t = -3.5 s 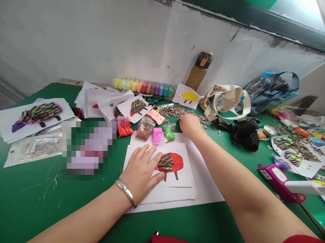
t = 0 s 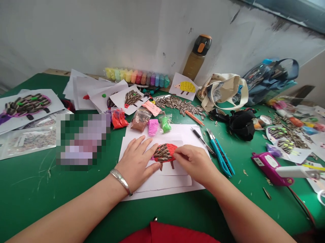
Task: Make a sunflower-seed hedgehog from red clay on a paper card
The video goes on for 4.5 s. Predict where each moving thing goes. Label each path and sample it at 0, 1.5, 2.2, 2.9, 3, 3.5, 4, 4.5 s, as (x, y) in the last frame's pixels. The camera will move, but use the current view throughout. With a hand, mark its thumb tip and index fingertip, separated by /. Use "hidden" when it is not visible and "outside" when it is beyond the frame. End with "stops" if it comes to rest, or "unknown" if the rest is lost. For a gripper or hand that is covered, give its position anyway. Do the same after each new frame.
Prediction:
right hand: (177, 154)/(175, 160) (180, 155)/(174, 156) (184, 149)/(181, 151) (173, 156)/(171, 159) (176, 153)/(173, 158) (179, 156)/(173, 160) (183, 158)/(177, 161) (177, 160)/(170, 162)

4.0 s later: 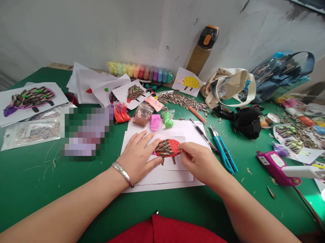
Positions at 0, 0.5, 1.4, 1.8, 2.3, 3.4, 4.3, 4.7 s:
striped sunflower seed: (179, 151) (172, 153) (171, 154) (174, 154) stops
right hand: (185, 153)/(178, 156) (178, 155)/(171, 157) (176, 156)/(172, 160) (179, 155)/(177, 160) (177, 155)/(176, 161) (177, 154)/(176, 161) (177, 154)/(176, 160) (179, 153)/(174, 155)

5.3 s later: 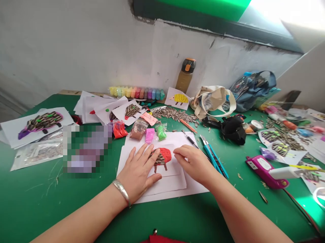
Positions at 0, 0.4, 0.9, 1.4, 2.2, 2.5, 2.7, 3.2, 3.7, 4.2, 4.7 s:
striped sunflower seed: hidden hidden hidden hidden (170, 148) (172, 148) (169, 146) (167, 148) (164, 154) (164, 148) (163, 148)
right hand: (178, 153)/(173, 156) (181, 118)/(176, 118) (175, 121)/(170, 122) (173, 135)/(169, 136) (174, 149)/(168, 149) (174, 146)/(171, 143) (171, 145)/(171, 145) (170, 149)/(167, 151) (169, 162)/(168, 162) (169, 149)/(167, 151) (169, 147)/(164, 149)

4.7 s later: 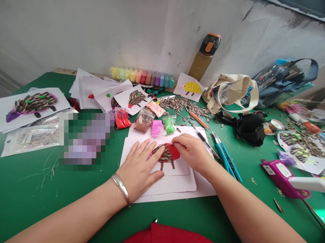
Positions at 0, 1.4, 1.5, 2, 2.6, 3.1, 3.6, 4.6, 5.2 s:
striped sunflower seed: (179, 130) (179, 130) (179, 130) (179, 130) (179, 130) (175, 137) (171, 146) (169, 145) hidden
left hand: (161, 170)/(164, 148) (166, 164)/(165, 145) stops
right hand: (177, 143)/(171, 144) (173, 142)/(169, 146) (172, 142)/(169, 146) (177, 142)/(173, 147) (183, 131)/(178, 131) (181, 130)/(176, 129) (179, 148)/(174, 149) (173, 146)/(169, 148) (183, 138)/(180, 140)

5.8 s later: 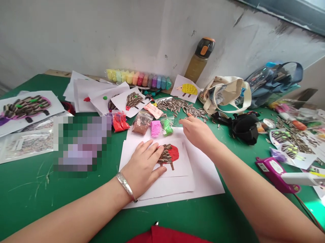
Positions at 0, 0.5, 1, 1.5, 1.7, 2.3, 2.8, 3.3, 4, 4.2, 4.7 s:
striped sunflower seed: hidden hidden hidden hidden hidden hidden hidden hidden (177, 143) (174, 151) (172, 152)
right hand: (188, 127)/(181, 130) (178, 149)/(172, 150) (178, 150)/(174, 154) (175, 150)/(172, 151) (178, 150)/(176, 152) (176, 149)/(172, 152) (176, 150)/(173, 154) (192, 128)/(188, 133) (183, 141)/(177, 141) (180, 152)/(174, 153) (178, 153)/(173, 155)

